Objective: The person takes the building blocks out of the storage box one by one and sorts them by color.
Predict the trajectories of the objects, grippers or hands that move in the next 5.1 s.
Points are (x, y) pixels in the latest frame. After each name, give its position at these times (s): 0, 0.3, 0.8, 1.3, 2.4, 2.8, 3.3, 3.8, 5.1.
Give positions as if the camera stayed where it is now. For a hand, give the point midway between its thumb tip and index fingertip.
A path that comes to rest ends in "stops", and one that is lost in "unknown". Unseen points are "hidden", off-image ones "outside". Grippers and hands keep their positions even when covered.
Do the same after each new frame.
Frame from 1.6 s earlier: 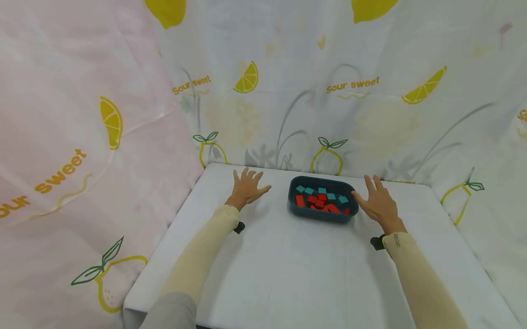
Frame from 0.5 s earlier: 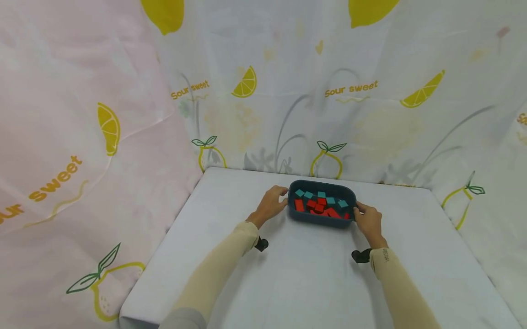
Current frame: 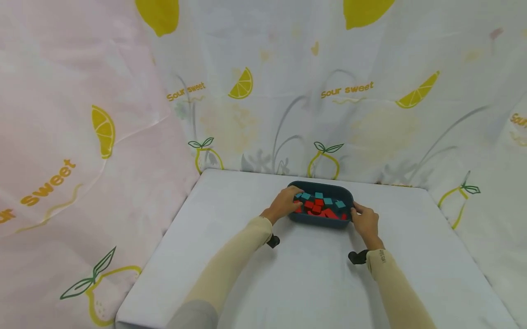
red cube block: (309, 205) (309, 205) (311, 204) (310, 203) (297, 190) (280, 189) (272, 200) stops
left hand: (299, 198) (304, 201) (308, 205) (307, 206) (294, 193) (276, 190) (267, 201) (266, 202) (298, 210)

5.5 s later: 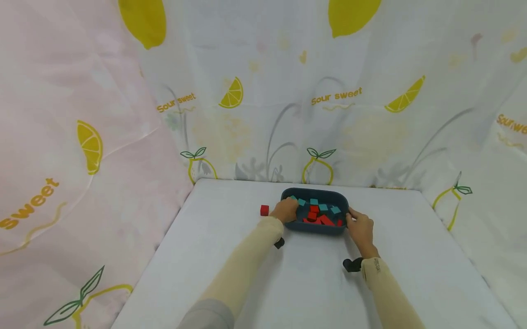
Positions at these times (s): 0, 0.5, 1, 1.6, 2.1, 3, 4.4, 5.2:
red rectangular block: hidden hidden hidden (283, 195) (263, 197) (258, 213) stops
left hand: (292, 216) (292, 216) (293, 215) (281, 195) (260, 199) (255, 212) (301, 206) (303, 224)

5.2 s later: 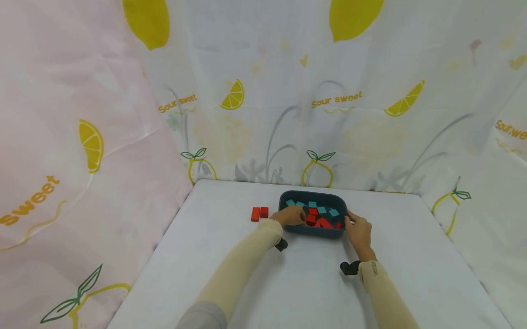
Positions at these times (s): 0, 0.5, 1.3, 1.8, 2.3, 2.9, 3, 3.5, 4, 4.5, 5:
red arch block: (311, 225) (309, 224) (286, 207) (261, 205) (242, 207) (245, 211) stops
left hand: (302, 226) (299, 225) (278, 205) (251, 203) (233, 205) (235, 208) (236, 209) (241, 210) (262, 199) (291, 203) (307, 216)

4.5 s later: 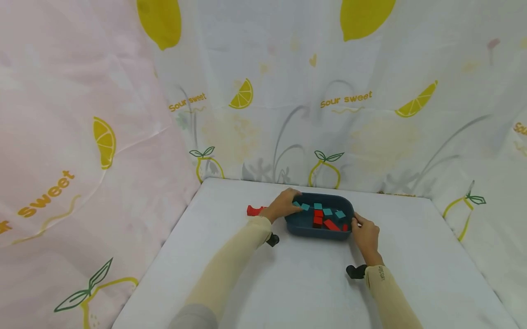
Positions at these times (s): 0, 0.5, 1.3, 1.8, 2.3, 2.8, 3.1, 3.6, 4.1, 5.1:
red cube block: (318, 220) (318, 220) (318, 222) (316, 218) (306, 206) (283, 193) (262, 195) (241, 201) (241, 207) (244, 209)
left hand: (298, 203) (314, 217) (314, 224) (312, 220) (302, 208) (278, 193) (257, 195) (237, 200) (237, 206) (238, 208)

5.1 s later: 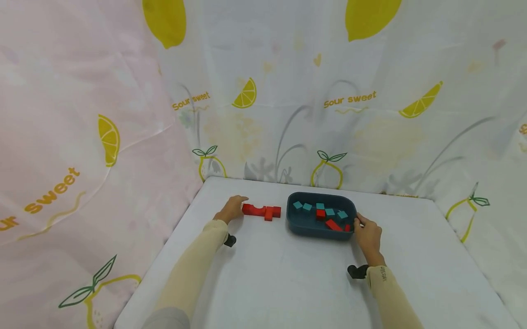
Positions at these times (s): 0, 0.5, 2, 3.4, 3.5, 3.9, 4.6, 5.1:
red cube block: (320, 214) (320, 214) (320, 214) (321, 215) (321, 216) (320, 218) (311, 206) (283, 193)
left hand: (240, 207) (253, 200) (313, 212) (318, 220) (318, 221) (318, 222) (308, 207) (282, 194)

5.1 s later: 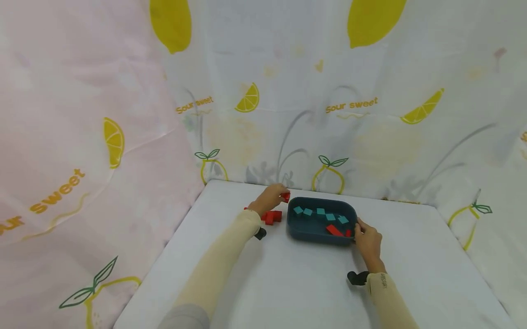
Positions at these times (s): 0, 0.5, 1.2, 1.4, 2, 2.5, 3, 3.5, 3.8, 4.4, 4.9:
red cube block: (285, 196) (255, 197) (237, 208) (238, 211) stops
left hand: (283, 197) (252, 200) (234, 209) (235, 211) (237, 213) (241, 210) (267, 199) (310, 210) (323, 224) (328, 229) (327, 233)

